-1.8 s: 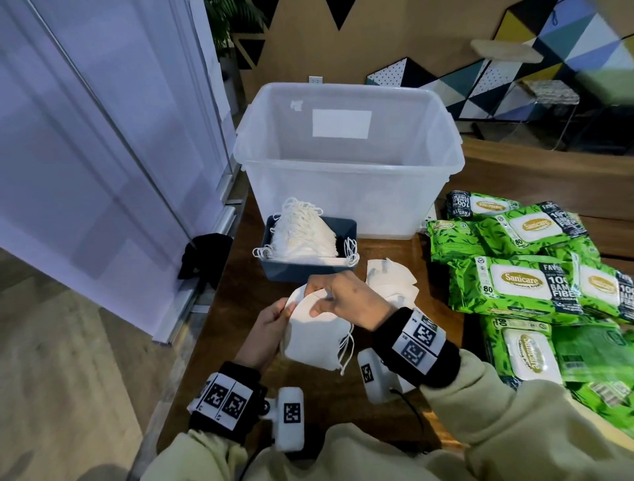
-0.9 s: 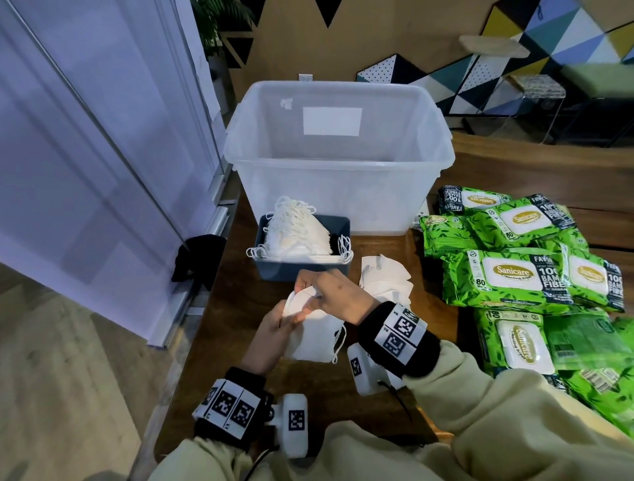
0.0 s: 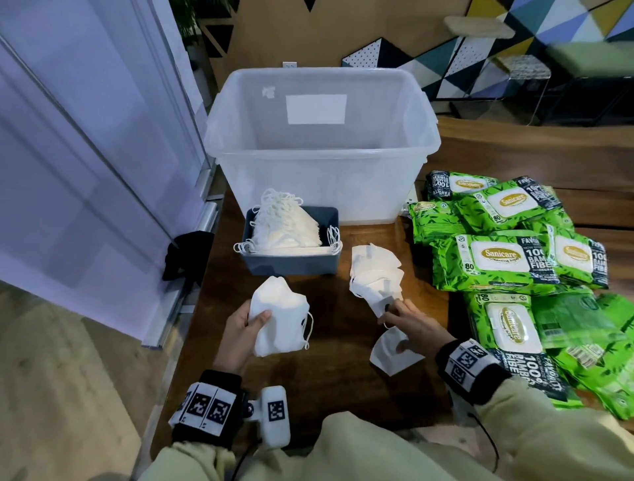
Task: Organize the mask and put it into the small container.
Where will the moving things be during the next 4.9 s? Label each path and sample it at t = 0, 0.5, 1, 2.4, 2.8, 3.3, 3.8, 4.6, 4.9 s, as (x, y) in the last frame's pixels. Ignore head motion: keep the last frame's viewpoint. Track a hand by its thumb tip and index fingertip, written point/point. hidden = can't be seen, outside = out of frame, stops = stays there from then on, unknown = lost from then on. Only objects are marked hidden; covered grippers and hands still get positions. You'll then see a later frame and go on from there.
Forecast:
stack of white masks: (278, 317) (289, 318) (327, 336) (303, 307) (307, 302) (312, 301) (314, 309) (309, 324) (307, 319)
white folded face mask: (395, 351) (365, 334) (333, 331) (303, 307) hidden hidden hidden hidden hidden
left hand: (270, 312)/(273, 301) (279, 310)/(283, 301) (325, 316)/(334, 311) (304, 303)/(300, 288) (303, 297)/(302, 281) (301, 293)/(300, 283) (306, 293)/(309, 287) (299, 302)/(306, 302) (302, 307)/(309, 306)
right hand: (395, 349)/(377, 323) (369, 333)/(368, 327) (317, 314)/(312, 301) (332, 310)/(333, 314) (320, 289)/(320, 292) (329, 275)/(342, 276) (318, 292)/(317, 276) (322, 305)/(313, 293) (328, 305)/(320, 298)

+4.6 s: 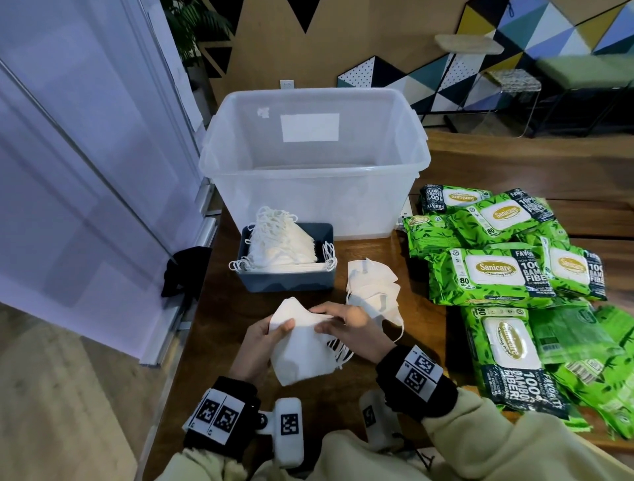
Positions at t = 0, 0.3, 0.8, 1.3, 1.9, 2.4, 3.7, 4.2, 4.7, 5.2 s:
stack of white masks: (303, 343) (302, 338) (288, 334) (287, 328) (297, 308) (303, 309) (298, 311) (298, 307) (301, 306) (313, 321)
white folded face mask: (373, 290) (373, 290) (370, 295) (377, 291) (307, 295) (303, 305) hidden hidden hidden hidden
white folded face mask: hidden hidden hidden hidden (370, 286) (370, 286) (358, 293) (350, 319) (347, 327) (317, 309)
left hand: (293, 320)/(300, 321) (296, 326)/(303, 325) (279, 323)/(285, 319) (278, 315)/(284, 311) (290, 307)/(302, 299) (279, 295)/(305, 306) (285, 294)/(298, 293) (286, 292)/(294, 289) (290, 290)/(299, 287) (292, 285)/(314, 294)
right hand: (315, 323)/(307, 311) (322, 323)/(314, 316) (382, 295)/(384, 283) (388, 280)/(393, 276) (306, 330)/(293, 323) (287, 334)/(286, 333) (372, 294)/(367, 265) (357, 331)/(353, 316) (346, 332)/(343, 332) (314, 291)/(321, 284)

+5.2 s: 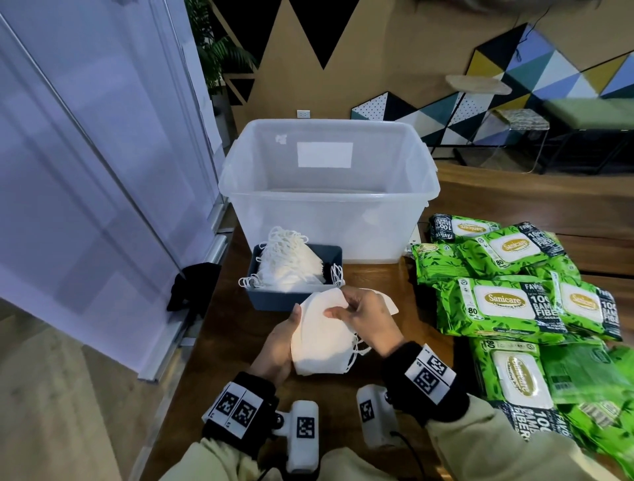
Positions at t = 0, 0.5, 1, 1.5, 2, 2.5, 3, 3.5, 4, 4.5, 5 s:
stack of white masks: (319, 342) (324, 338) (315, 331) (311, 325) (291, 330) (290, 331) (309, 332) (323, 358) (328, 344) (323, 321) (326, 322)
white folded face mask: (383, 301) (383, 301) (383, 301) (383, 301) (367, 304) (363, 305) (348, 324) (334, 352) (331, 340) hidden hidden
left hand: (300, 304)/(321, 315) (316, 326)/(323, 316) (307, 322)/(311, 311) (307, 321)/(311, 310) (285, 325)/(290, 315) (288, 323)/(289, 318) (311, 322)/(317, 321) (307, 322)/(324, 336) (319, 337)/(327, 335) (312, 315)/(320, 309) (314, 315)/(321, 308)
right hand: (322, 311)/(329, 305) (314, 310)/(323, 301) (329, 328)/(333, 343) (326, 324)/(335, 326) (377, 306)/(387, 295) (370, 315)/(372, 301) (339, 340)/(333, 337) (321, 336)/(315, 317) (317, 317)/(319, 301) (331, 348)/(309, 365) (343, 317)/(339, 308)

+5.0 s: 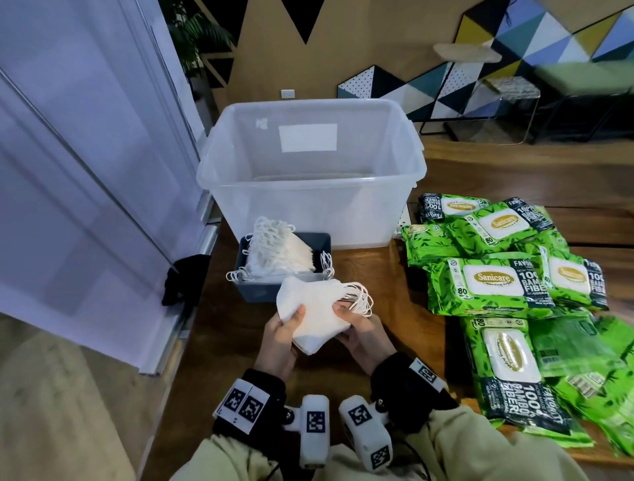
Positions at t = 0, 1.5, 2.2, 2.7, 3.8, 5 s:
stack of white masks: (316, 312) (295, 298) (320, 354) (340, 385) (305, 276) (309, 303)
small dark blue container: (283, 275) (288, 268) (311, 307) (321, 332) (327, 334) (327, 334)
bundle of white masks with ear loops: (277, 253) (280, 253) (308, 295) (329, 325) (333, 335) (333, 337)
left hand: (303, 306)/(310, 299) (282, 233)/(261, 228) (305, 322)/(305, 270) (331, 359)/(321, 278) (320, 356)/(325, 294) (314, 358)/(323, 305)
right hand: (333, 307)/(329, 297) (298, 293)/(287, 284) (330, 349)/(327, 351) (345, 374)/(341, 378) (308, 262)/(306, 257) (337, 292)/(323, 289)

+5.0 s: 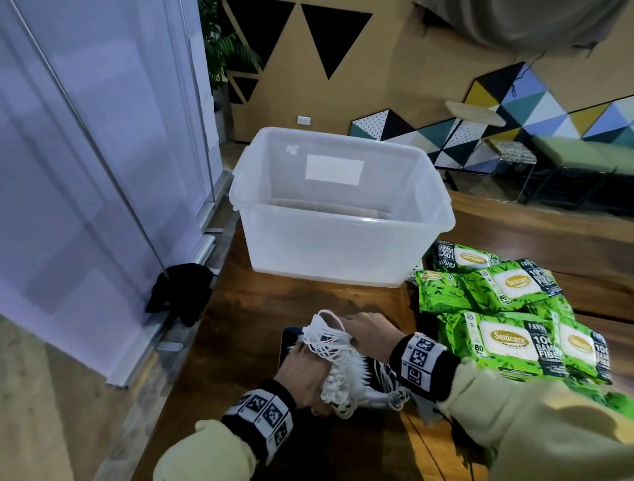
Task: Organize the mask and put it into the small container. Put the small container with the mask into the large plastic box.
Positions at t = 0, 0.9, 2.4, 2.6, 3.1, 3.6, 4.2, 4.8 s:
bundle of white masks with ear loops: (345, 379) (339, 379) (326, 363) (324, 361) (323, 360) (327, 364) (327, 362) (333, 365)
left hand: (325, 400)/(339, 344) (324, 406)/(331, 348) (302, 335)/(274, 338) (307, 340)/(273, 339) (304, 350)/(270, 339) (298, 369)/(286, 331) (286, 366)/(280, 337) (290, 361)/(277, 328)
right hand: (355, 332)/(340, 327) (334, 336)/(337, 341) (341, 328)/(354, 341) (341, 329)/(360, 338) (345, 324)/(358, 343) (364, 384)/(368, 380) (363, 377)/(360, 377) (389, 369)/(395, 361)

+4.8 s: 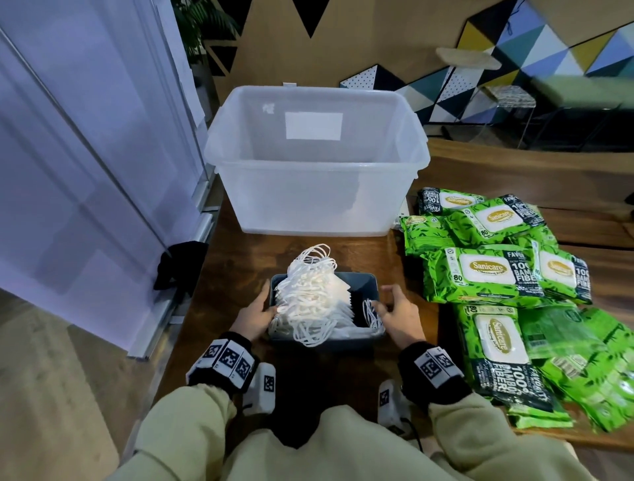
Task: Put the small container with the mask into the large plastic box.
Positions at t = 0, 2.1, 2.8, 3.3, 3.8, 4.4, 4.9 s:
small dark blue container: (324, 316) (290, 164) (294, 175) (301, 171) (288, 171) stops
bundle of white masks with ear loops: (313, 299) (280, 141) (285, 150) (296, 149) (286, 147) stops
translucent plastic box lid: hidden (322, 108) (322, 108) (322, 108) (322, 108) (340, 110) (325, 128)
right hand: (372, 304)/(379, 298) (319, 145)/(323, 146) (321, 153)/(325, 150) (316, 136)/(322, 139) (399, 73)/(391, 79) (409, 130)/(400, 131) (372, 153)/(376, 154)

